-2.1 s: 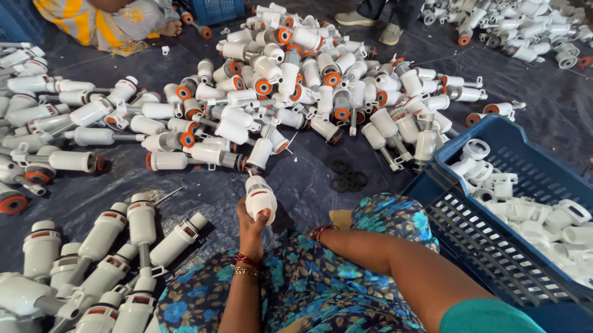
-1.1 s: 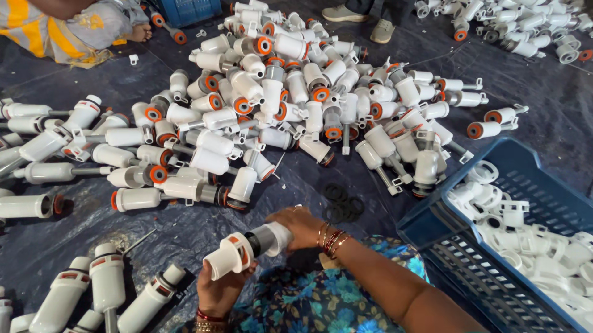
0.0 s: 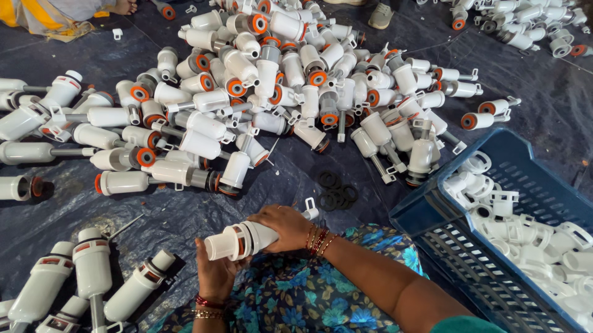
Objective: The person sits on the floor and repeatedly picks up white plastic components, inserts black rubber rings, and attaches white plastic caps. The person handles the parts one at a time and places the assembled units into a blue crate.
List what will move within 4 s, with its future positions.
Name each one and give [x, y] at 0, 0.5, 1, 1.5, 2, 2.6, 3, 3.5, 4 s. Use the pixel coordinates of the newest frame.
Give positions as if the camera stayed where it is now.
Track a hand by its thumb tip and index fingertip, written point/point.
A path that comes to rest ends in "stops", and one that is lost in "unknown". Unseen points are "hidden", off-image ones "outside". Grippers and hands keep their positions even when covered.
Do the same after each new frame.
left hand: [197, 241]/[233, 231] [229, 238]/[228, 229] [230, 240]/[227, 229] [231, 241]/[229, 229] [238, 242]/[218, 226] [242, 243]/[229, 227] [243, 246]/[230, 227] [248, 252]/[234, 226] [251, 256]/[238, 227]
right hand: [263, 252]/[249, 219] [256, 252]/[246, 221] [255, 262]/[246, 225] [255, 264]/[246, 227] [248, 269]/[245, 227] [251, 266]/[245, 230] [249, 270]/[243, 234] [250, 275]/[243, 237] [253, 276]/[238, 246]

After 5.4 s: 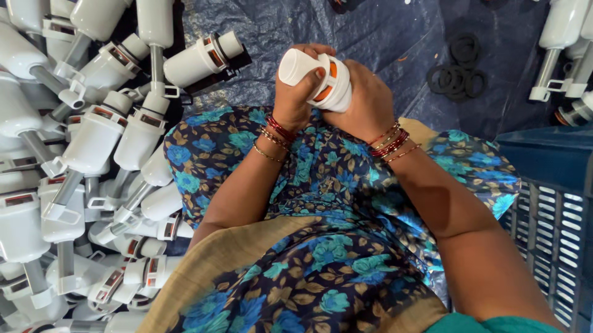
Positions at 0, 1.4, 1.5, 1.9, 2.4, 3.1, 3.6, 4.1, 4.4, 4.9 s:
white plastic valve with slotted cap: [320, 80] [331, 87] [327, 78] [332, 80] [331, 88] [325, 78] [331, 100] [328, 83] [327, 87] [336, 125]
left hand: [321, 73]/[316, 57] [332, 83]/[326, 60] [334, 75]/[323, 52] [341, 83]/[327, 56] [338, 79]/[329, 58] [328, 70]/[320, 55] [343, 108]/[336, 83] [333, 71]/[317, 55] [338, 85]/[328, 67] [361, 139]/[358, 116]
right hand: [321, 105]/[337, 67] [330, 129]/[331, 78] [326, 118]/[338, 71] [333, 119]/[343, 70] [332, 128]/[333, 63] [326, 107]/[348, 58] [328, 138]/[333, 78] [325, 108]/[346, 60] [323, 113]/[345, 67] [331, 152]/[344, 89]

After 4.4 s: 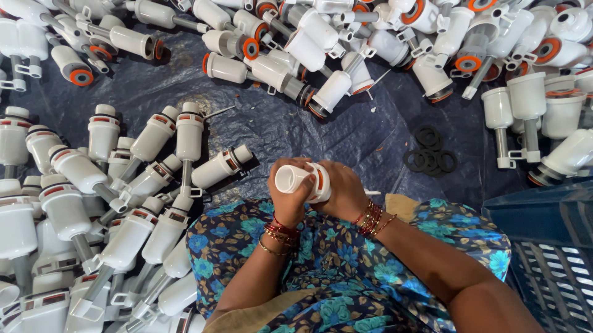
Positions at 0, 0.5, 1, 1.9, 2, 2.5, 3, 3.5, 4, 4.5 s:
white plastic valve with slotted cap: [306, 181] [306, 211] [319, 166] [326, 158] [328, 159] [327, 164] [324, 159] [324, 154] stops
black rubber ring: hidden hidden hidden [401, 103] [386, 127] [324, 163] [324, 163] [325, 162] [325, 162] [322, 158]
left hand: [311, 179]/[302, 168] [328, 215]/[321, 198] [340, 168]/[324, 150] [336, 168]/[326, 147] [331, 167]/[326, 147] [312, 161]/[319, 143] [315, 163]/[323, 143] [317, 161]/[324, 144] [331, 170]/[325, 141] [325, 166]/[320, 140]
right hand: [309, 201]/[317, 166] [318, 231]/[317, 181] [392, 140]/[408, 127] [415, 103]/[415, 99] [386, 125]/[383, 115] [332, 169]/[326, 146] [329, 169]/[329, 139] [327, 169]/[330, 140] [337, 167]/[332, 137] [331, 163]/[332, 140]

